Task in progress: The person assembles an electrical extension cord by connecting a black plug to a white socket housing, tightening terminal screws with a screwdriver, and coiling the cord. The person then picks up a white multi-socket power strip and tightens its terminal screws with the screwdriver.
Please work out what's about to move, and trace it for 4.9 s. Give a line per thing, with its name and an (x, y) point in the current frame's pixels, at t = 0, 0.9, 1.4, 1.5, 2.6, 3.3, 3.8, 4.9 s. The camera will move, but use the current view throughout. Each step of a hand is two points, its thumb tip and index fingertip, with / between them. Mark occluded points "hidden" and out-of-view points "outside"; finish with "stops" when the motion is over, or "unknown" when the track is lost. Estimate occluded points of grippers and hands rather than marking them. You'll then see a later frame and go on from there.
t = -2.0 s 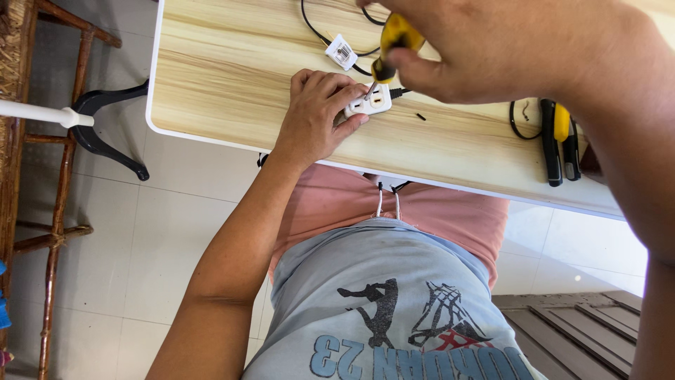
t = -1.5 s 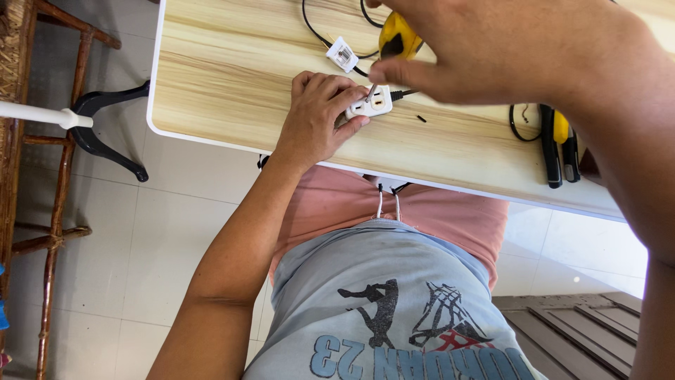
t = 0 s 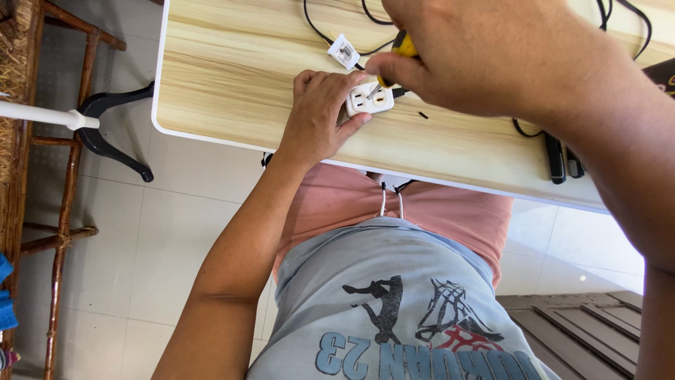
yellow and black screwdriver: (398, 55) (391, 57) (392, 58) (393, 54) (435, 36) (396, 60) (393, 58) (439, 165)
black extension cord with small white socket: (370, 99) (372, 99) (370, 99) (371, 99) (365, 103) (368, 101) (368, 102) (382, 107)
left hand: (371, 118)/(364, 74) (372, 119)/(363, 74) (371, 127)/(361, 75) (372, 125)/(360, 72) (366, 125)/(360, 87) (369, 123)/(358, 92) (370, 125)/(361, 70) (377, 98)/(390, 78)
right hand: (384, 73)/(411, 30) (394, 73)/(403, 21) (397, 72)/(405, 23) (410, 65)/(398, 28) (452, 64)/(452, 12) (432, 78)/(411, 45) (434, 69)/(416, 41) (442, 192)/(453, 172)

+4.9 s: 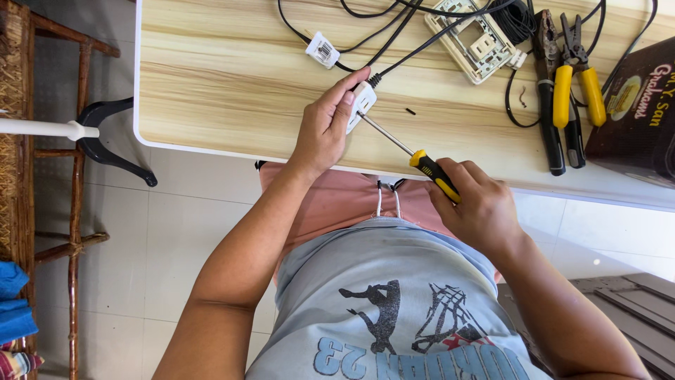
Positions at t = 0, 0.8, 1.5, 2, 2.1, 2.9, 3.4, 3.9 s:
yellow and black screwdriver: (419, 160) (416, 167) (433, 168) (484, 131) (476, 122) (461, 120) stops
black extension cord with small white socket: (361, 101) (358, 100) (373, 101) (362, 98) (360, 95) (388, 84) (385, 39) (393, 32)
left hand: (354, 93)/(367, 71) (350, 101)/(364, 77) (374, 117)/(379, 91) (360, 107)/(365, 70) (357, 105)/(364, 66) (365, 126)/(367, 121) (350, 76)/(346, 68) (353, 83)/(348, 73)
right hand: (431, 186)/(440, 164) (426, 189)/(433, 170) (448, 191)/(441, 181) (491, 160)/(499, 139) (493, 150)/(498, 126) (480, 25)/outside outside unknown

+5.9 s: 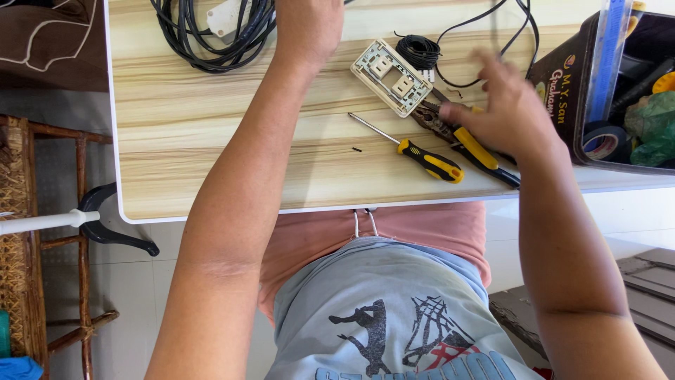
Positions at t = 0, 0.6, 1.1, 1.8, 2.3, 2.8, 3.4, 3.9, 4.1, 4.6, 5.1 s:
black extension cord with small white socket: hidden hidden (96, 174) (54, 251) outside (157, 224) (190, 216) (205, 212) (169, 208) (161, 235) (183, 232)

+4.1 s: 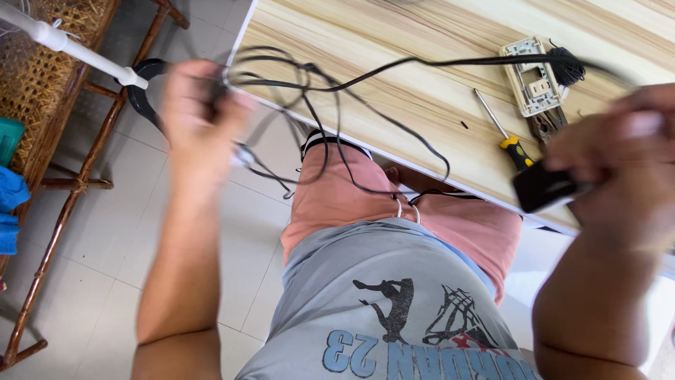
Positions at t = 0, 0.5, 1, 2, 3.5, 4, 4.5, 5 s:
black extension cord with small white socket: (316, 90) (276, 115) (281, 127) (407, 110) (417, 139) (469, 165) (328, 92) (409, 105)
left hand: (249, 90)/(219, 70) (188, 108)/(166, 101) (183, 130)/(160, 116) (305, 146)/(290, 112) (244, 98)/(240, 74) (316, 151)/(321, 137) unknown
right hand: (606, 121)/(599, 127) outside outside/(665, 138) (532, 83)/(517, 85) (532, 154)/(533, 152) (554, 193)/(568, 171) (338, 209)/(345, 127) (510, 153)/(516, 163)

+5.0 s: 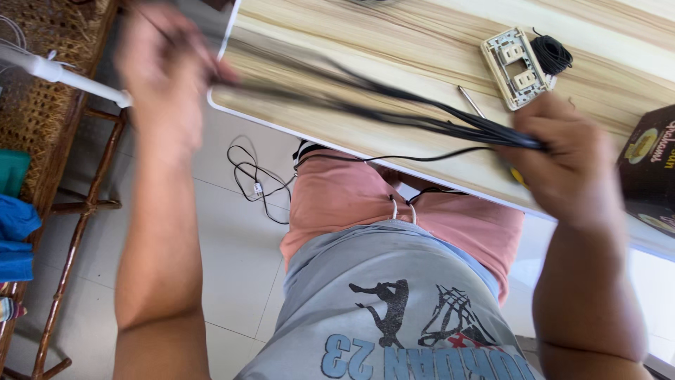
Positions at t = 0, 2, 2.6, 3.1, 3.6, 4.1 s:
black extension cord with small white socket: (390, 106) (317, 85) (464, 159) (331, 107) (334, 108) (472, 156)
left hand: (226, 77)/(224, 65) (127, 16)/outside (330, 157)/(336, 144) outside/(287, 38) (181, 69)/(179, 42) (333, 177)/(343, 162)
right hand: (497, 144)/(505, 154) (425, 127)/(420, 126) (584, 156)/(596, 144) (343, 164)/(339, 136) (452, 137)/(439, 131) (580, 128)/(571, 124)

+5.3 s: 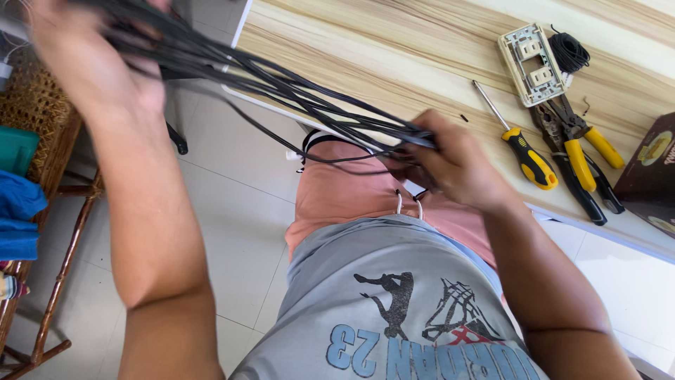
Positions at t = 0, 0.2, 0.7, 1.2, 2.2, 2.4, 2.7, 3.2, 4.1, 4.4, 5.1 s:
black extension cord with small white socket: (290, 93) (377, 138) (429, 158) (462, 141) (463, 135) (499, 138) (582, 80) (623, 42) (643, 25) (620, 31) (654, 24)
left hand: (140, 28)/(123, 26) (255, 138)/(263, 127) (349, 207)/(372, 153) (462, 219)/(460, 204) (447, 49)/(446, 74) (454, 47)/(450, 75) outside/(493, 11) (413, 68)/(400, 36) (400, 104)/(391, 76) (386, 23)/outside outside
right hand: (411, 148)/(409, 147) (469, 136)/(464, 129) (487, 131)/(486, 116) (513, 113)/(504, 92) (455, 189)/(443, 150) (453, 208)/(488, 116) (424, 153)/(460, 75) (601, 11)/(602, 15) (586, 21)/(610, 22) (576, 21)/(607, 19) (402, 8)/outside

